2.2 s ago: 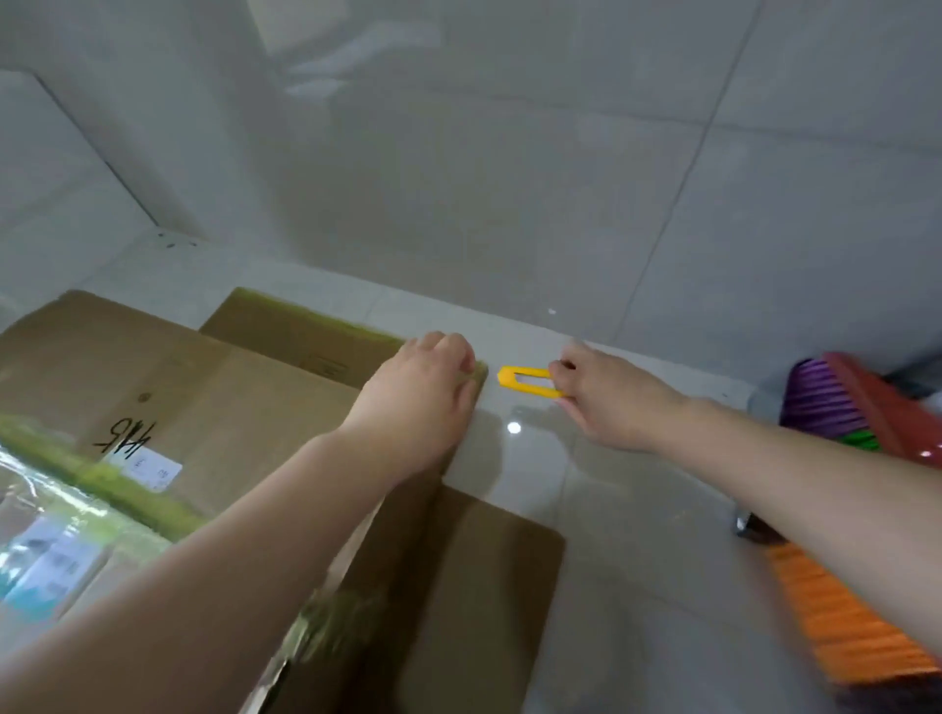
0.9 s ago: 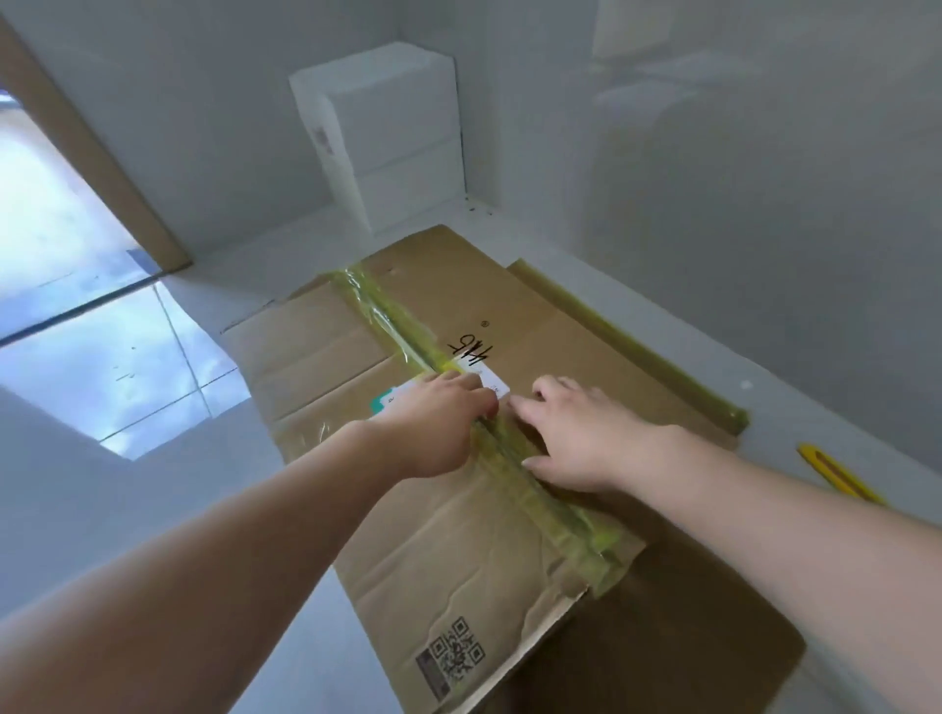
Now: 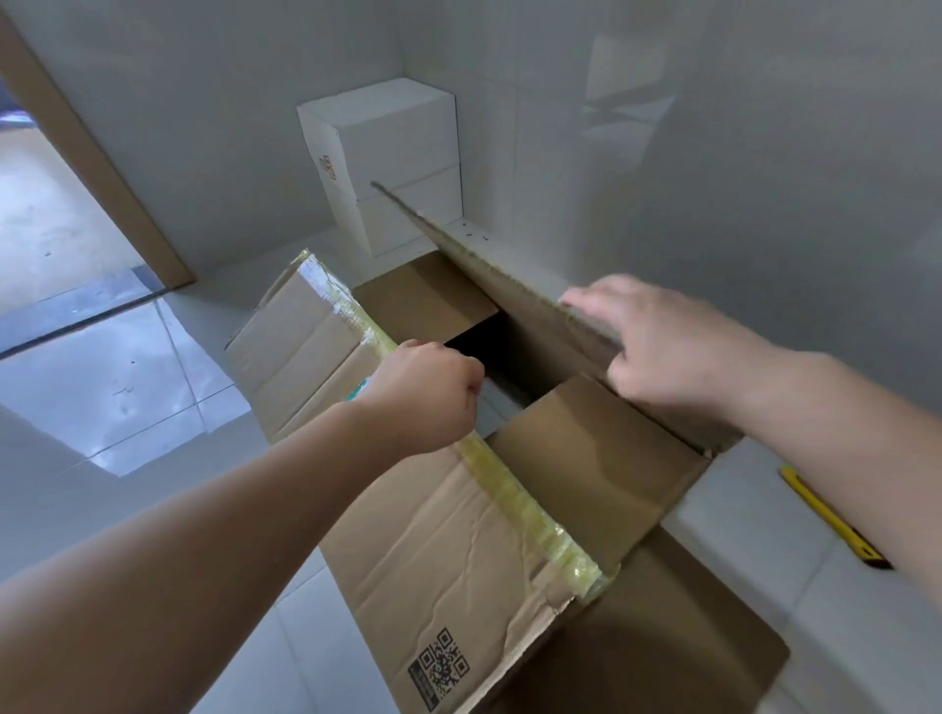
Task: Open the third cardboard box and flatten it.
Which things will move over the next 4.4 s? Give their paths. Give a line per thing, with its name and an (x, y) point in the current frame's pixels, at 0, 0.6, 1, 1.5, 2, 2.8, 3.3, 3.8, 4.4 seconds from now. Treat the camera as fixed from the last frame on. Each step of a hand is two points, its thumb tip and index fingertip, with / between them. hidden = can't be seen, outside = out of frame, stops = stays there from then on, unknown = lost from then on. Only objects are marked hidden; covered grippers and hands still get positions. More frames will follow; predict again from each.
large cardboard box with yellow tape: (493, 456) (507, 431) (487, 451) (434, 486) (435, 490) (475, 513) (446, 472) (391, 424) (401, 449)
left hand: (456, 386)/(464, 402) (438, 398)/(452, 413) (423, 383)/(432, 411) (233, 518)/(209, 527) (416, 471)/(383, 497) (518, 567)/(500, 555) (366, 437)/(368, 384) (251, 326)/(244, 270) (303, 413)/(305, 368)
right hand: (624, 356)/(558, 289) (651, 391)/(652, 346) (546, 403)/(555, 361) (431, 425)/(457, 437) (494, 393)/(534, 410) (636, 629)/(638, 536) (479, 469)/(492, 436) (466, 438)/(475, 411) (562, 422)/(567, 388)

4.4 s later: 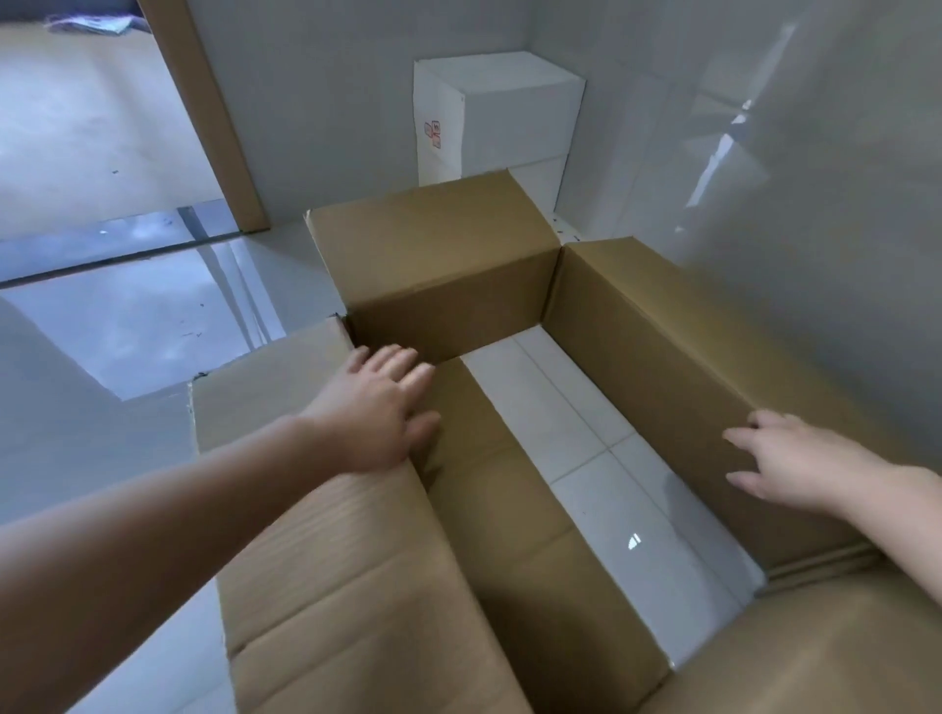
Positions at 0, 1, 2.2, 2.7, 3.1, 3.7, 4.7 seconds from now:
large cardboard box with yellow tape: (545, 471) (619, 497) (607, 459) (640, 452) (701, 441) (697, 414) (779, 445)
left hand: (443, 411)/(438, 358) outside (501, 548)/(494, 562) (526, 387)/(541, 395) (587, 448)/(599, 423) (607, 430)/(604, 387) (836, 388)/(859, 308)
right hand: (720, 472)/(716, 431) (885, 514)/(835, 438) (843, 450)/(837, 469) outside/(926, 554) outside (877, 467)/(901, 266) outside

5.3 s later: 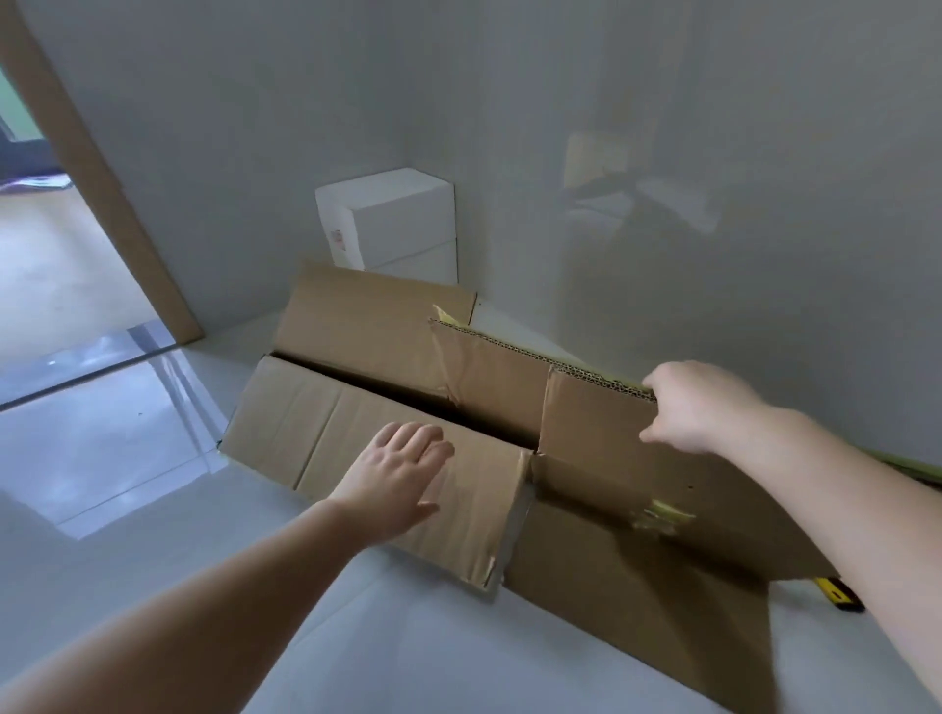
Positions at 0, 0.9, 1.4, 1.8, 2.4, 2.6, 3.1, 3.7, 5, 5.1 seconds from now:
large cardboard box with yellow tape: (508, 449) (492, 452) (506, 455) (450, 419) (477, 456) (501, 464) (529, 450) (518, 444) (379, 553) (361, 565)
left hand: (429, 529)/(442, 461) (396, 475)/(406, 395) (444, 433)/(435, 418) (453, 442)/(441, 430) (437, 416)/(420, 380) (438, 400)/(433, 365) (439, 386)/(426, 358) (423, 368)/(420, 355) (192, 470)/(217, 476) (176, 504)/(214, 506)
right hand: (647, 430)/(651, 407) (632, 475)/(655, 463) (556, 460)/(597, 473) (408, 321)/(451, 287) (389, 403)/(401, 402) (480, 550)/(484, 409) (627, 643)/(553, 536) (657, 467)/(661, 455) (293, 706)/(314, 710) outside

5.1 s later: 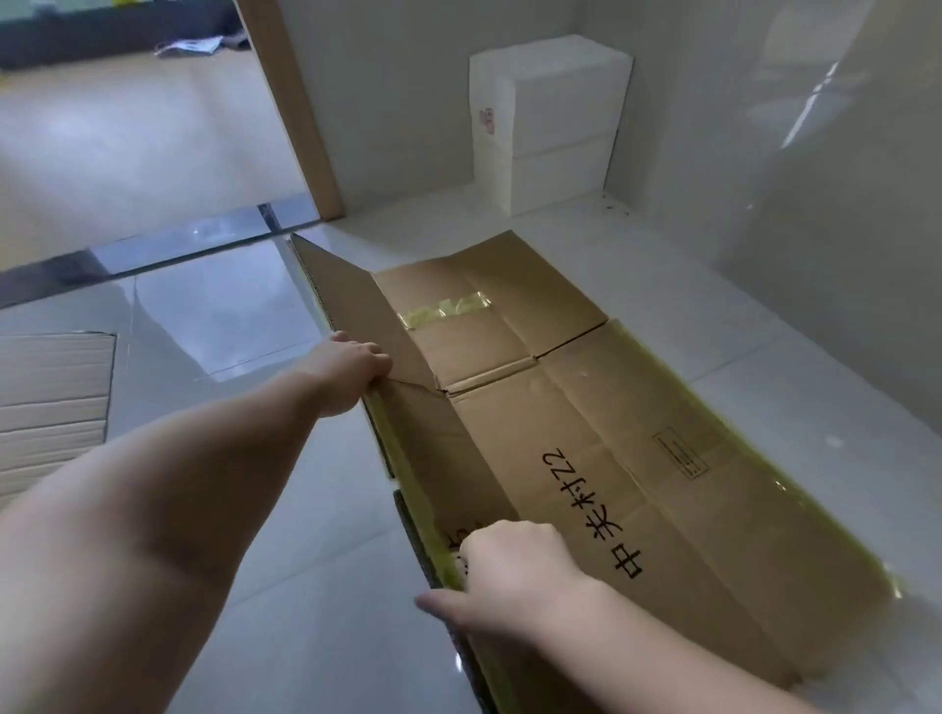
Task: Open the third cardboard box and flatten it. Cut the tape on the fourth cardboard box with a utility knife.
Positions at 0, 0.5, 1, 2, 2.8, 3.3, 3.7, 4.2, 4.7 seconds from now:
large cardboard box with yellow tape: (537, 456) (542, 494) (518, 490) (516, 467) (517, 483) (521, 495) (542, 430) stops
smaller cardboard box with shipping labels: (52, 412) (52, 412) (52, 412) (52, 412) (52, 412) (52, 412) (52, 412) (52, 412) outside
left hand: (355, 364)/(384, 373) (448, 400)/(447, 360) (481, 420)/(467, 384) (557, 332)/(547, 304) (528, 416)/(515, 383) (484, 507)/(469, 465) (449, 490)/(422, 451) (189, 447)/(159, 423) outside
right hand: (419, 586)/(483, 584) (485, 534)/(503, 480) (545, 526)/(565, 486) (598, 417)/(627, 392) (558, 475)/(591, 447) (650, 540)/(670, 496) (581, 495)/(600, 454) (419, 464)/(439, 415) (251, 444)/(295, 438)

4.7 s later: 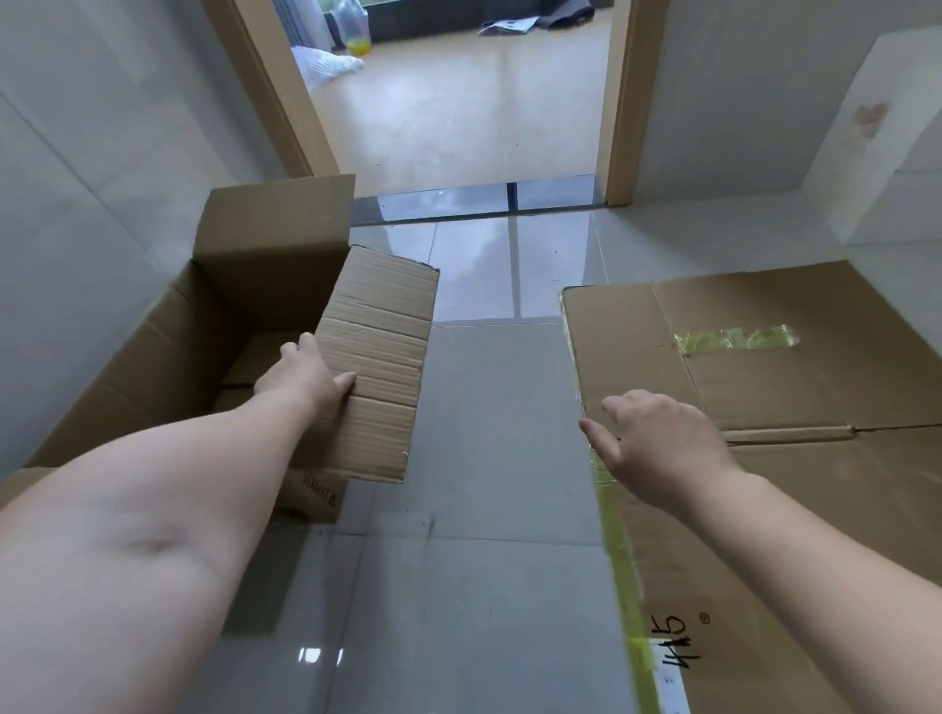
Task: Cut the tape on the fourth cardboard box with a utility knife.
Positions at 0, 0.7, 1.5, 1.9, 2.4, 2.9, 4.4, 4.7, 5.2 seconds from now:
smaller cardboard box with shipping labels: (243, 353) (347, 314) outside outside (866, 463) (787, 483) (847, 450) stops
left hand: (356, 373)/(310, 350) (441, 312)/(417, 291) unknown
right hand: (583, 416)/(613, 425) (645, 386)/(669, 396) unknown

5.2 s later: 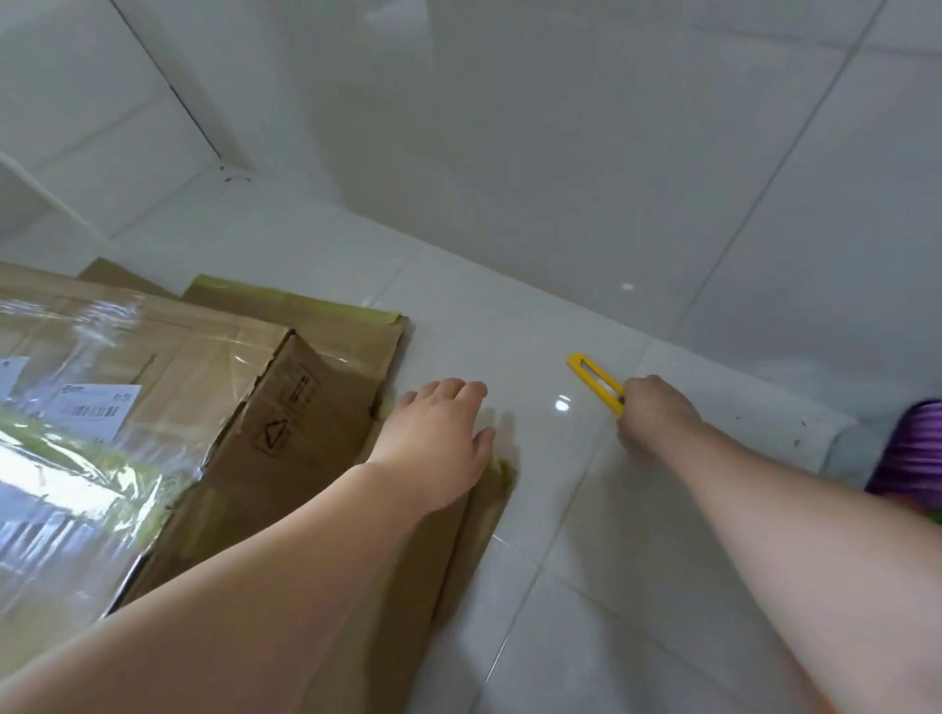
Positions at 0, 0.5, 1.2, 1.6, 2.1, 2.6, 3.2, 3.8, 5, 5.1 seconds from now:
yellow utility knife: (606, 390) (500, 340) (296, 430) (248, 516) (284, 499) (266, 485) (255, 499) (229, 540) (169, 638) (154, 661)
smaller cardboard box with shipping labels: (118, 456) (118, 456) (145, 436) (116, 434) (94, 452) (94, 441) (103, 433) (107, 427) stops
left hand: (492, 416)/(487, 379) (375, 369)/(394, 350) (175, 405)/(208, 393) (121, 504)/(167, 452) (58, 687)/(151, 557) outside/(97, 575) (4, 679)/(106, 562) (23, 645)/(111, 556) stops
right hand: (633, 415)/(631, 406) (513, 375)/(502, 355) (318, 426)/(347, 487) (269, 484)/(267, 509) (291, 474)/(285, 475) (273, 460)/(267, 461) (259, 472)/(269, 462) (235, 505)/(235, 514) (173, 608)/(177, 615) (154, 636)/(161, 637)

